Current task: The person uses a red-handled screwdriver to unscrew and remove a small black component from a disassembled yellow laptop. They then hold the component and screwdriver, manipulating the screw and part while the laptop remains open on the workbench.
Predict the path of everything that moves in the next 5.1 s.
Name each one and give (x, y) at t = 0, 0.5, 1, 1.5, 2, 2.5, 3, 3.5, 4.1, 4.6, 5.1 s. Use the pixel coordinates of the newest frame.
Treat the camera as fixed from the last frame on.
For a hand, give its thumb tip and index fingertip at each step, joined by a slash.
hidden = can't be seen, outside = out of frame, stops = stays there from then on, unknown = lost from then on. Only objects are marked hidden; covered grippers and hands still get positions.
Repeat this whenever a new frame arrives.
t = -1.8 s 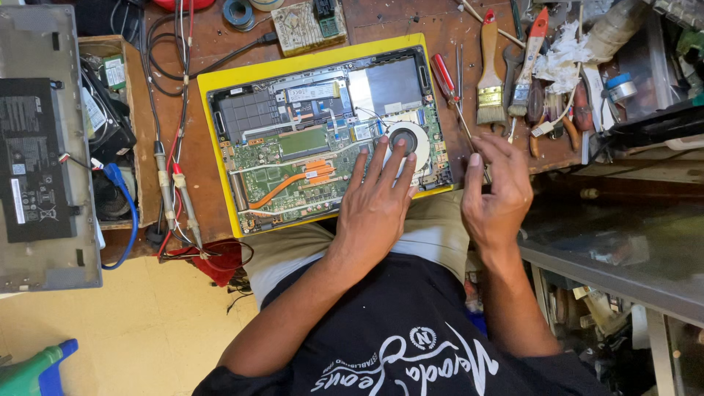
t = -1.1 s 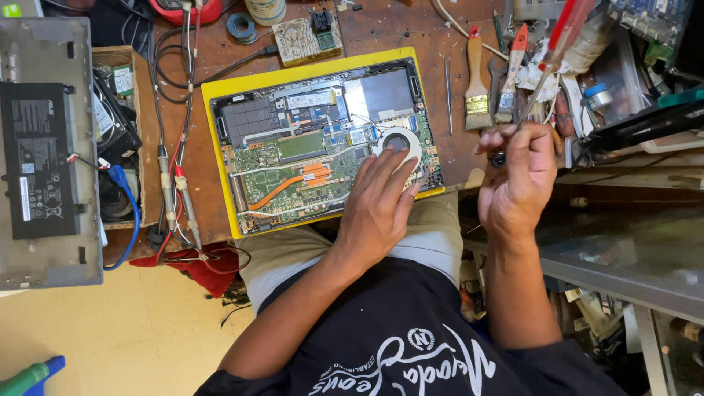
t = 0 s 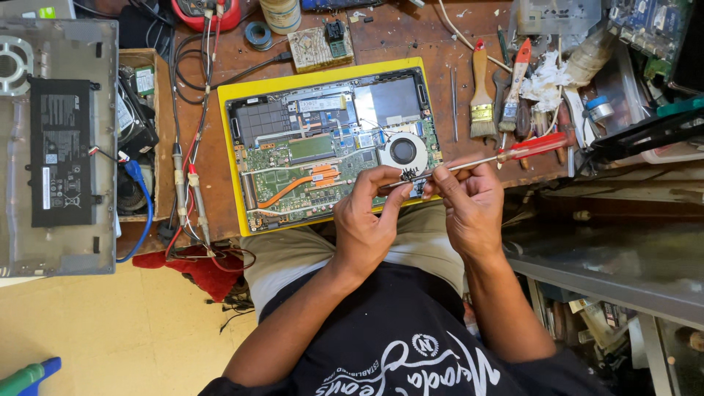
red-handled screwdriver: (491, 158) (488, 163) (487, 169) (514, 173) (526, 177) (529, 180) (536, 190) (527, 157) (505, 144) (489, 154) (497, 142)
left hand: (404, 186)/(396, 171) (400, 186)/(394, 177) (397, 184)/(392, 178) (391, 171)/(397, 171) (390, 166)/(401, 169) (396, 158)/(405, 160) (401, 157)/(410, 158) (385, 163)/(396, 171) (387, 164)/(397, 174) stops
right hand: (440, 170)/(447, 166) (437, 172)/(444, 170) (435, 175)/(441, 173) (470, 172)/(472, 172) (475, 171)/(480, 173) (477, 174)/(481, 177) (479, 174)/(485, 179) (471, 161)/(481, 165) (455, 156)/(465, 158) (447, 153)/(454, 152) (456, 145)/(457, 139)

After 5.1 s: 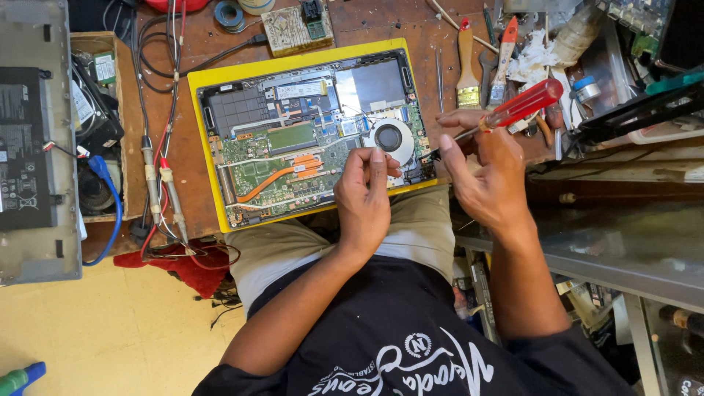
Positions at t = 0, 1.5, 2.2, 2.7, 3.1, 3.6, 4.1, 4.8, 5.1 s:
red-handled screwdriver: (484, 125) (534, 159) (489, 143) (479, 154) (469, 161) (474, 149) (456, 151) (450, 147) (457, 149)
left hand: (376, 152)/(386, 163) (389, 161)/(399, 166) (396, 176)/(406, 164) (393, 176)/(410, 173) (387, 177)/(404, 177) (379, 181)/(406, 176) (430, 167)/(425, 168) (421, 166)/(437, 168) (430, 166)/(445, 173)
right hand: (442, 130)/(443, 124) (480, 153)/(478, 156) (444, 150)/(446, 158) (437, 160)/(433, 151) (427, 168)/(449, 172) (431, 162)/(430, 153) (421, 164)/(444, 161) (441, 154)/(474, 130) (457, 152)/(458, 139)

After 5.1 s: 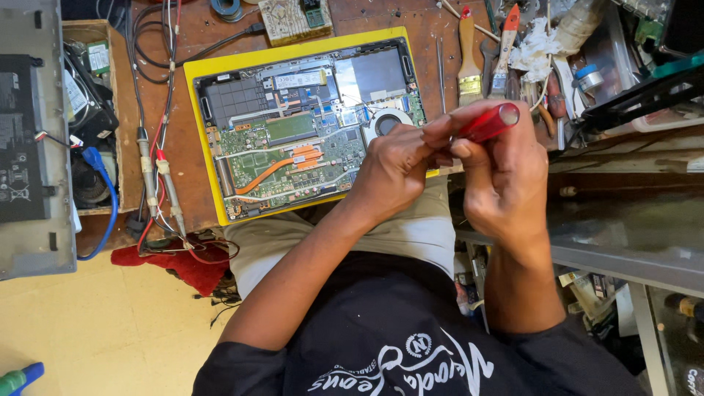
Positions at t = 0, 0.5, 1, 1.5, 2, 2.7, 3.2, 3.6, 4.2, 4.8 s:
red-handled screwdriver: (460, 133) (480, 118) (474, 117) (474, 121) (475, 106) (513, 136) (515, 151) (509, 162) (545, 176) (528, 138)
left hand: (432, 153)/(447, 160) (435, 145)/(444, 133) (433, 142)/(439, 141) (434, 150)/(441, 150) (439, 136)/(456, 135) (416, 173)/(403, 152) (407, 167)/(404, 166) (391, 159)/(393, 160) (387, 152)/(399, 166) (393, 158)/(400, 137)
right hand: (460, 133)/(462, 120) (489, 105)/(492, 96) (479, 107)/(486, 96) (455, 96)/(494, 109) (473, 95)/(482, 83) (460, 152)/(466, 142) (450, 159)/(459, 155) (451, 162)/(458, 163) (486, 163)/(492, 168) (476, 141)/(479, 149)

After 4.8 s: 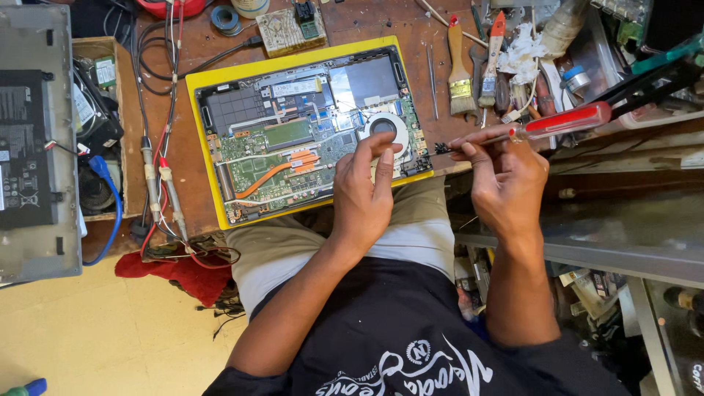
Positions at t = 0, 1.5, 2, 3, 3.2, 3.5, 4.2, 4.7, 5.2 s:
red-handled screwdriver: (515, 132) (475, 115) (470, 112) (533, 118) (537, 129) (526, 134) (520, 146) (546, 155) (543, 157)
left hand: (386, 156)/(392, 136) (470, 141)/(474, 104) (458, 137)/(465, 115) (409, 157)/(433, 126) (425, 162)/(425, 133) (421, 167)/(412, 146) (421, 159)/(423, 151) (391, 140)/(390, 139) (389, 146)/(389, 144)
right hand: (465, 138)/(468, 145) (459, 109)/(509, 88) (455, 109)/(505, 88) (545, 115)/(545, 87) (488, 137)/(485, 129) (483, 140)/(477, 139) (467, 147)/(466, 149) (505, 149)/(499, 150) (503, 150)/(496, 151)

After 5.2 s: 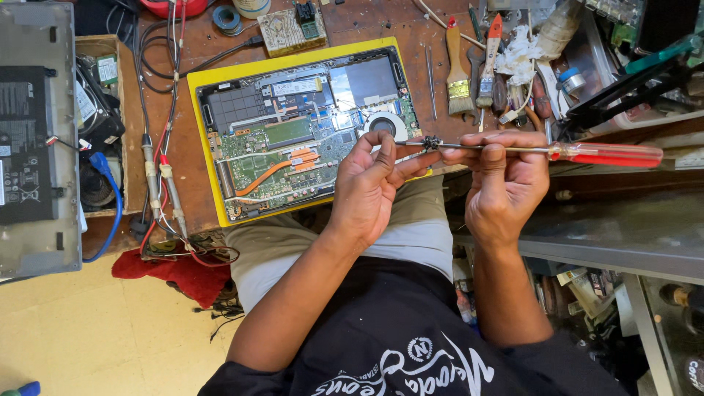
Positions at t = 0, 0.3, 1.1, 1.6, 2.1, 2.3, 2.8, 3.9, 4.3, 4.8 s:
red-handled screwdriver: (541, 150) (542, 150) (547, 151) (552, 143) (493, 133) (473, 133) (462, 120) (469, 122) (458, 122) (463, 120)
left hand: (390, 139)/(389, 138) (398, 145)/(395, 141) (392, 140)/(395, 144) (400, 146)/(400, 138) (391, 144)/(399, 126) (421, 155)/(424, 135) (411, 161)/(455, 144) (449, 146)/(461, 128) (415, 158)/(448, 150) (431, 147)/(451, 140)
right hand: (502, 143)/(495, 144) (502, 143)/(496, 142) (509, 144)/(501, 145) (504, 140)/(499, 143) (454, 140)/(455, 149) (437, 146)/(448, 147) (488, 112)/(491, 75) (456, 114)/(499, 101) (466, 112)/(475, 88) (463, 120)/(477, 66)

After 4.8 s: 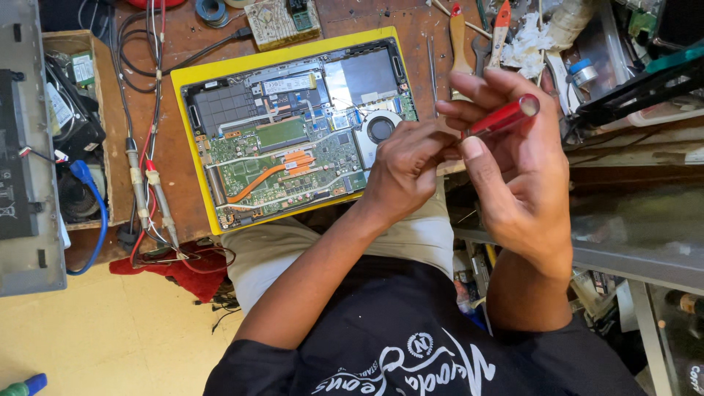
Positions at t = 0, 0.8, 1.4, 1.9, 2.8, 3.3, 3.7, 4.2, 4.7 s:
red-handled screwdriver: (471, 132) (541, 133) (517, 141) (518, 145) (528, 148) (498, 154) (492, 133) (488, 119) (495, 129)
left hand: (435, 155)/(456, 149) (404, 174)/(424, 150) (410, 175)/(398, 163) (411, 177)/(403, 164) (413, 180)/(412, 179) (395, 183)/(393, 184) (384, 164)/(392, 162) (383, 156)/(389, 140) (386, 150)/(385, 148)
right hand: (472, 140)/(489, 79) (466, 148)/(464, 133) (463, 145)/(464, 144) (466, 148)/(466, 144) (468, 152)/(468, 150) (446, 160)/(445, 157) (444, 145)/(442, 141) (439, 136)/(438, 134) (433, 139)/(434, 139)

